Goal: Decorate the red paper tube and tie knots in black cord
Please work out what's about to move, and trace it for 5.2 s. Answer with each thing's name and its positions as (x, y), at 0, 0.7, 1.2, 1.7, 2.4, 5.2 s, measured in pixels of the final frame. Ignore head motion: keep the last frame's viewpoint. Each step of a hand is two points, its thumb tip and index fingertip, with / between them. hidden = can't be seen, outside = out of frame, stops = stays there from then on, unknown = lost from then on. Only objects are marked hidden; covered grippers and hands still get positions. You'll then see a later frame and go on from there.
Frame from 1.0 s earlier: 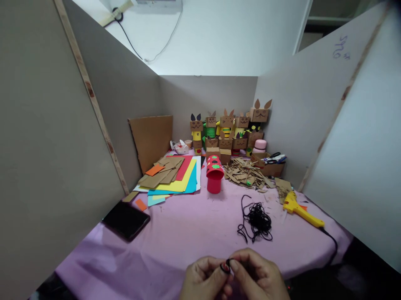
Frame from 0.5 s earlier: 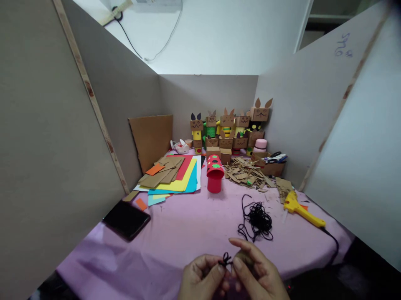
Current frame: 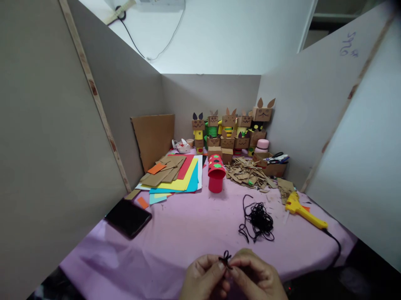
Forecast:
short black cord: (226, 260) (225, 264) (226, 263) (228, 263) (227, 269) (230, 269)
left hand: (227, 262)/(226, 271) (231, 267)/(228, 275) (233, 266)/(226, 270) (229, 263)/(226, 277) (230, 267)/(225, 279) (216, 248)/(214, 256)
right hand: (232, 269)/(229, 270) (229, 266)/(225, 266) (229, 260)/(229, 268) (233, 261)/(230, 269) (233, 268)/(225, 274) unknown

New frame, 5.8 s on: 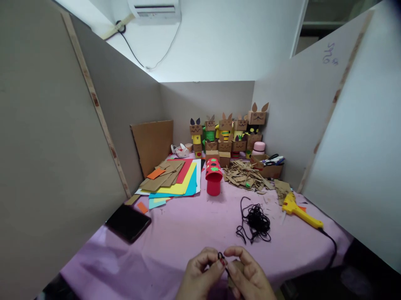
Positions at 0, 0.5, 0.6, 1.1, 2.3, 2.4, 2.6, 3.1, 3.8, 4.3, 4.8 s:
short black cord: (222, 261) (231, 278) (233, 284) (229, 291) outside outside outside outside outside outside outside
left hand: (224, 261)/(220, 270) (232, 269)/(228, 276) (232, 270)/(227, 275) (233, 277)/(229, 285) outside outside outside outside outside outside outside
right hand: (230, 261)/(222, 258) (237, 285)/(230, 298) (238, 288)/outside (248, 289)/(230, 279) (251, 285)/(250, 296) (253, 281)/(247, 292) (249, 294)/outside (257, 284)/(263, 298) (258, 288)/outside (257, 294)/outside outside

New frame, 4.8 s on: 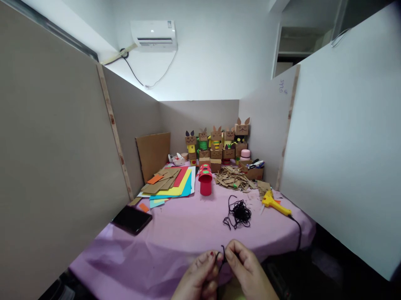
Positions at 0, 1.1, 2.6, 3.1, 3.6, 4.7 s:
short black cord: (222, 257) (220, 266) (212, 251) (219, 248) (214, 230) (215, 209)
left hand: (215, 254)/(219, 262) (221, 271)/(227, 288) (211, 234)/(209, 247) (218, 239)/(213, 251) (211, 221)/(206, 234) (212, 201)/(209, 213)
right hand: (226, 248)/(230, 264) (222, 250)/(230, 262) (223, 249)/(217, 252) (226, 256)/(224, 265) (232, 250)/(234, 254) (252, 161)/(251, 163)

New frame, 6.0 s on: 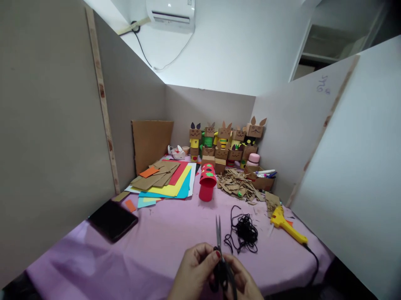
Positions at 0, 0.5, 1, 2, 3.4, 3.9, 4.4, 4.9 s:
short black cord: (216, 265) (220, 273) (219, 275) (204, 269) (215, 273) (215, 275) (215, 278) (217, 283)
black-handled scissors: hidden (241, 256) (228, 252) (208, 246) stops
small brown cardboard piece: hidden hidden hidden (214, 259) (226, 286) (228, 290) (229, 295) (231, 299)
left hand: (222, 251)/(216, 266) (220, 257)/(211, 274) (223, 269)/(213, 282) (211, 260)/(206, 274) (215, 273)/(211, 283) (215, 274)/(212, 283) (224, 286)/(217, 286) (223, 293)/(221, 295)

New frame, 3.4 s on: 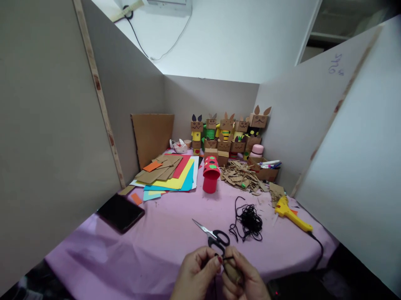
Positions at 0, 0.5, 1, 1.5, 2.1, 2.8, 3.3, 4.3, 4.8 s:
short black cord: (222, 260) (221, 262) (221, 264) (224, 269) (225, 273) (223, 262) (224, 266) (228, 271) (225, 267)
small brown cardboard piece: (232, 272) (235, 276) (236, 280) (238, 284) (237, 285) hidden hidden (239, 290) (237, 282)
left hand: (221, 260)/(218, 269) (222, 261)/(219, 269) (231, 272)/(223, 272) (230, 279)/(228, 279) (229, 284)/(228, 282) (229, 265)/(224, 273) (230, 270)/(220, 277) (226, 271)/(230, 258) (224, 260)/(220, 271)
right hand: (234, 251)/(235, 267) (231, 255)/(232, 270) (230, 255)/(231, 270) (231, 261)/(233, 274) (234, 262)/(233, 272) (232, 260)/(229, 276) (234, 266)/(231, 281) (236, 264)/(233, 277) (232, 260)/(228, 265)

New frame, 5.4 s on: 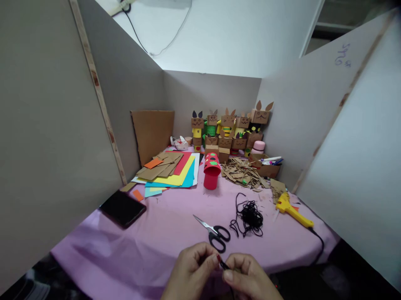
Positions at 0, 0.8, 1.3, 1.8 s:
short black cord: (224, 266) (222, 268) (220, 262) (211, 250)
left hand: (222, 255)/(219, 269) (221, 254)/(213, 267) (216, 245)/(212, 258) (208, 240)/(202, 243)
right hand: (225, 274)/(230, 278) (223, 278)/(230, 277) (230, 257)/(223, 252) (225, 250)/(227, 248)

